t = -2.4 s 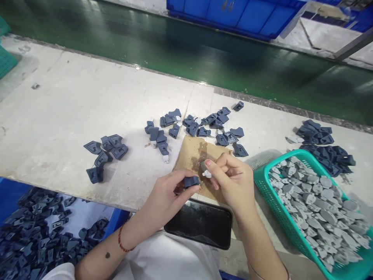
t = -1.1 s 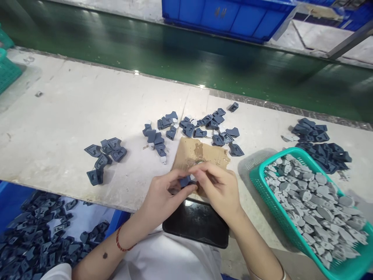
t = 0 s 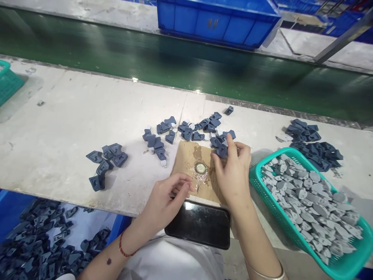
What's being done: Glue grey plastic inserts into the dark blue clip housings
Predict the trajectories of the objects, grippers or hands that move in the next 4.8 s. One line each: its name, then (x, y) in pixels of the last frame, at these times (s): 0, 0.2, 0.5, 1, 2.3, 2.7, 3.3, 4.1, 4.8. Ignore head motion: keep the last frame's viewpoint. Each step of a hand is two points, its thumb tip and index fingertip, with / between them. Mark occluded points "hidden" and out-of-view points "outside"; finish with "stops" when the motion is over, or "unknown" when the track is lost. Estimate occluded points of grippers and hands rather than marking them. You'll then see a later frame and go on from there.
dark blue clip housing: (222, 152) (227, 153) (236, 143) stops
dark blue clip housing: (120, 159) (120, 159) (120, 159) (120, 159) (127, 164) (170, 179) (186, 180) stops
grey plastic insert: hidden hidden hidden hidden (272, 168) (237, 173) (215, 164) (213, 162) (201, 168)
left hand: (189, 182)/(193, 184) (188, 183)/(193, 187) (188, 183)/(194, 186) (127, 156)/(117, 140) (132, 165)/(135, 160) (176, 182)/(174, 174) (192, 184)/(192, 174) (192, 183)/(194, 176) (193, 183)/(196, 176)
right hand: (216, 153)/(224, 135) (224, 155)/(218, 150) (221, 156)/(222, 144) (281, 167)/(270, 155) (271, 168)/(268, 161) (238, 171)/(238, 172) (213, 164)/(212, 160) (211, 164)/(209, 157) (205, 171)/(197, 169)

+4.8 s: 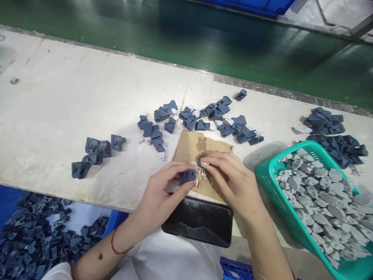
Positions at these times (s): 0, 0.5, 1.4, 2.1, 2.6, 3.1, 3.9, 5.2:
dark blue clip housing: (187, 177) (191, 179) (190, 180) (188, 179) (187, 175) (189, 176) (162, 168) (132, 142)
grey plastic insert: (205, 163) (213, 163) (202, 175) (199, 174) (193, 165) (193, 169) (163, 164) (144, 144)
left hand: (194, 180)/(198, 172) (196, 183)/(198, 175) (196, 184)/(198, 177) (195, 182)/(199, 177) (194, 180)/(194, 177) (193, 180)/(190, 183) (170, 168)/(173, 167) (121, 145)/(124, 135)
right hand: (208, 167)/(199, 164) (214, 166)/(210, 161) (203, 177)/(199, 174) (199, 176)/(196, 175) (188, 182)/(187, 162) (185, 178)/(192, 175) (234, 191)/(233, 165) (316, 163)/(301, 174)

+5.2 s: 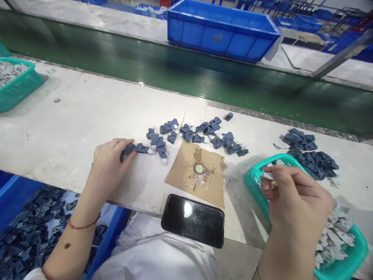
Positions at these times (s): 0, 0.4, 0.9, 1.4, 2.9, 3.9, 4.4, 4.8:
dark blue clip housing: (129, 149) (157, 163) (181, 174) (176, 177) (188, 183) (186, 184) (165, 152) (159, 145)
grey plastic insert: (269, 176) (218, 164) (216, 165) (207, 168) (196, 177) (192, 180) hidden hidden
left hand: (133, 150)/(136, 143) (162, 168)/(158, 158) (186, 174)/(189, 173) (183, 177)/(186, 180) (193, 183)/(191, 188) (191, 185)/(191, 189) (169, 156)/(171, 147) (137, 153)/(127, 136)
right hand: (273, 163)/(269, 174) (223, 159)/(221, 163) (216, 160)/(212, 163) (207, 163)/(214, 173) (195, 166)/(204, 182) (191, 172)/(201, 189) (208, 172)/(200, 173) (253, 171)/(242, 168)

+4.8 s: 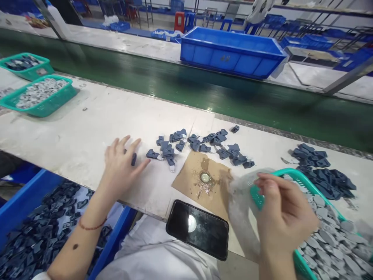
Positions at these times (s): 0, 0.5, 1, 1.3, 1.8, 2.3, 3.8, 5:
dark blue clip housing: (133, 159) (132, 167) (148, 173) (154, 175) (187, 181) (189, 184) (192, 188) (187, 189)
grey plastic insert: hidden hidden (269, 186) (249, 184) (220, 172) (206, 176) (200, 186) (195, 187)
left hand: (148, 157)/(140, 141) (140, 169)/(138, 162) (149, 175)/(152, 170) (152, 178)/(157, 174) (191, 183)/(193, 178) (193, 185)/(197, 183) (197, 191)/(202, 188) (194, 191)/(200, 189)
right hand: (257, 182)/(247, 178) (264, 192)/(258, 191) (266, 186)/(267, 186) (244, 185)/(245, 179) (221, 170)/(217, 170) (206, 175)/(207, 182) (202, 177)/(204, 191) (199, 184)/(199, 194)

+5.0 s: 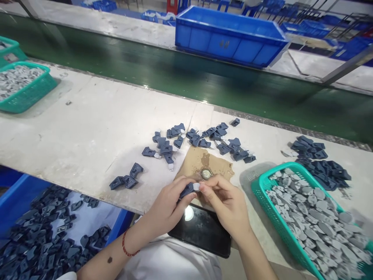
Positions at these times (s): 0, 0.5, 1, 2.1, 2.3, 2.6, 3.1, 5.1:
dark blue clip housing: (188, 190) (111, 162) (116, 151) stops
grey plastic insert: (196, 187) (121, 155) (127, 149) stops
dark blue clip housing: (136, 170) (136, 170) (136, 169) (140, 163) (139, 165) (152, 178) (161, 177) (201, 180)
grey plastic insert: hidden hidden hidden hidden hidden hidden (252, 188) (228, 180)
dark blue clip housing: (129, 182) (129, 182) (129, 182) (132, 172) (132, 174) (143, 186) stops
left hand: (195, 192)/(201, 188) (123, 160)/(124, 153) (132, 176)/(134, 165) (144, 168)/(146, 156) (143, 169)/(146, 159) (155, 180)/(160, 170) (160, 179)/(170, 170) (202, 186)/(202, 168)
right hand: (201, 184)/(201, 194) (220, 235)/(213, 242) unknown

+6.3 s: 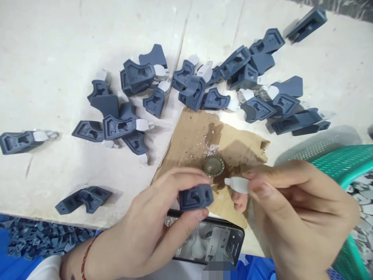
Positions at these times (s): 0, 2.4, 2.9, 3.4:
dark blue clip housing: (196, 198) (34, 147) stops
grey plastic insert: (238, 184) (61, 144) stops
dark blue clip housing: (96, 198) (92, 198) (122, 192) (148, 232)
left hand: (197, 209)/(211, 187) (94, 202)/(90, 180) (115, 189)/(132, 179) (162, 231)/(158, 215)

